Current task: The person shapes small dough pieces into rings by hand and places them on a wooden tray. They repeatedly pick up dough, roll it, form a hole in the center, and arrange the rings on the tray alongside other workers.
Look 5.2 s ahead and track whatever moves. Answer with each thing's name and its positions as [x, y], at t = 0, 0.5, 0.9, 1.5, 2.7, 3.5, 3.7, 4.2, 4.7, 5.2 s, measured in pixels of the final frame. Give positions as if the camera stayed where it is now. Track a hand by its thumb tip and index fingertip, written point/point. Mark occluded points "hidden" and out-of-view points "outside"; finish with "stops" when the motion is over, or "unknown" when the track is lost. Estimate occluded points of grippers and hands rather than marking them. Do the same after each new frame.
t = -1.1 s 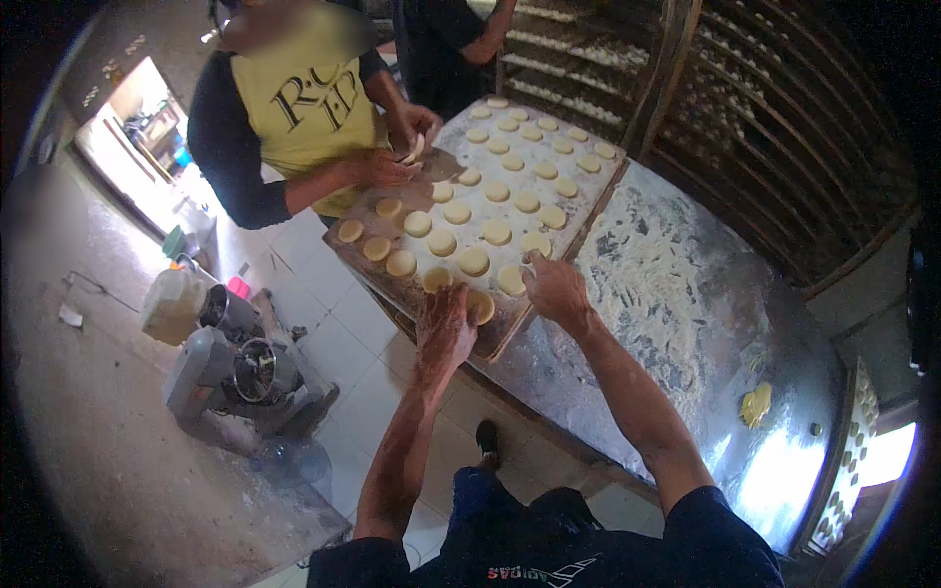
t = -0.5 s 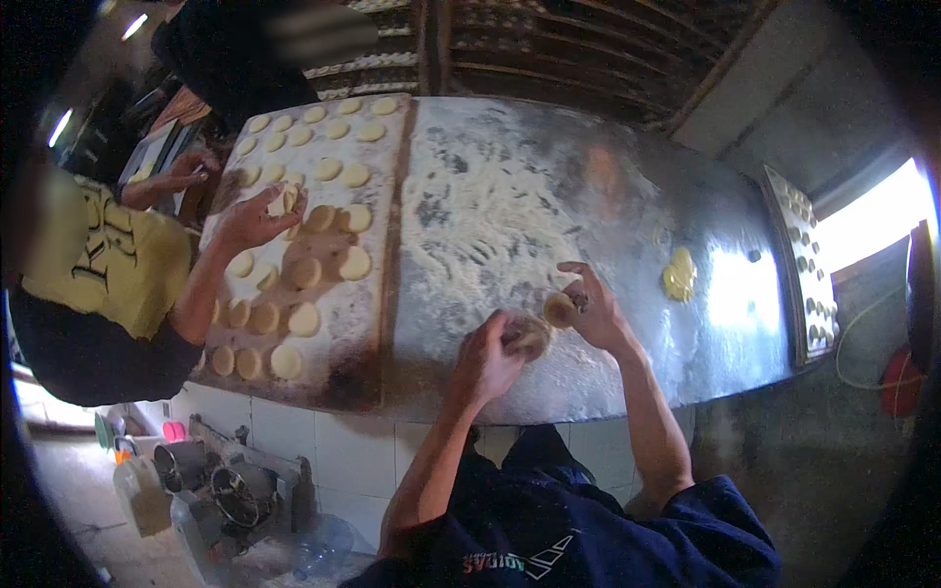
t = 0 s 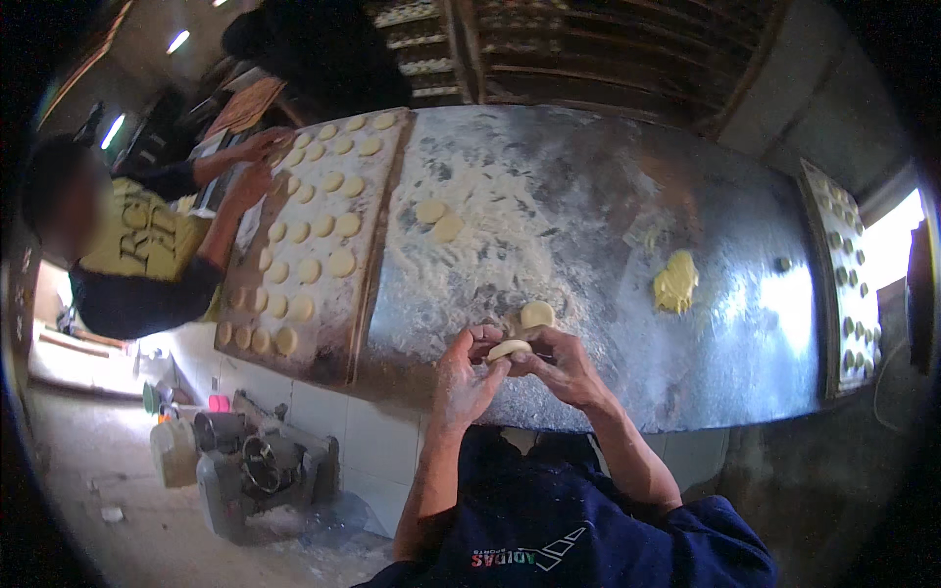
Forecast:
dough piece shaped into a ring: [509, 350] [501, 334] [476, 346] [515, 386] hidden [323, 362] stops
dough piece shaped into a ring: hidden hidden hidden hidden hidden [506, 350] [527, 350] [552, 375] [488, 349] [513, 368]
left hand: [507, 354]/[493, 333] [492, 325]/[461, 266] [421, 312]/[406, 296] [465, 371]/[428, 346] [304, 352]/[286, 339] [395, 344]/[384, 337] [514, 352]/[498, 339] [554, 378]/[543, 337] [500, 352]/[499, 289] [511, 348]/[467, 295]
right hand: [520, 354]/[522, 334] [502, 328]/[510, 316] [483, 361]/[493, 313] [533, 404]/[513, 349] [324, 345]/[326, 323] [493, 352]/[498, 319] [557, 358]/[574, 335] [560, 383]/[563, 363] [501, 363]/[522, 329] [516, 378]/[524, 323]

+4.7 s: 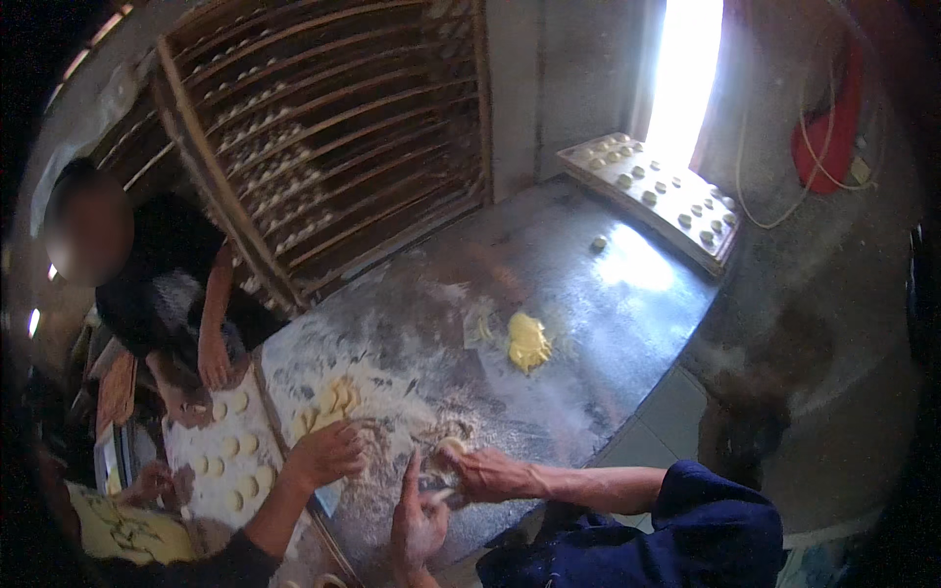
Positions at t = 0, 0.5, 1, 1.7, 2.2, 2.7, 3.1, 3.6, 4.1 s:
dough piece shaped into a ring: [437, 497] [461, 496] [477, 495] [371, 536] [310, 551] [308, 561] [308, 561] hidden hidden
left hand: [444, 492]/[407, 452] [440, 486]/[386, 474] [447, 490]/[418, 482] [336, 565]/[303, 555] [266, 562]/[246, 554] outside outside outside [718, 540]/[721, 530]
right hand: [453, 498]/[446, 466] [466, 500]/[442, 461] [495, 496]/[463, 468] [353, 552]/[345, 543] [286, 523]/[272, 507] outside outside outside outside

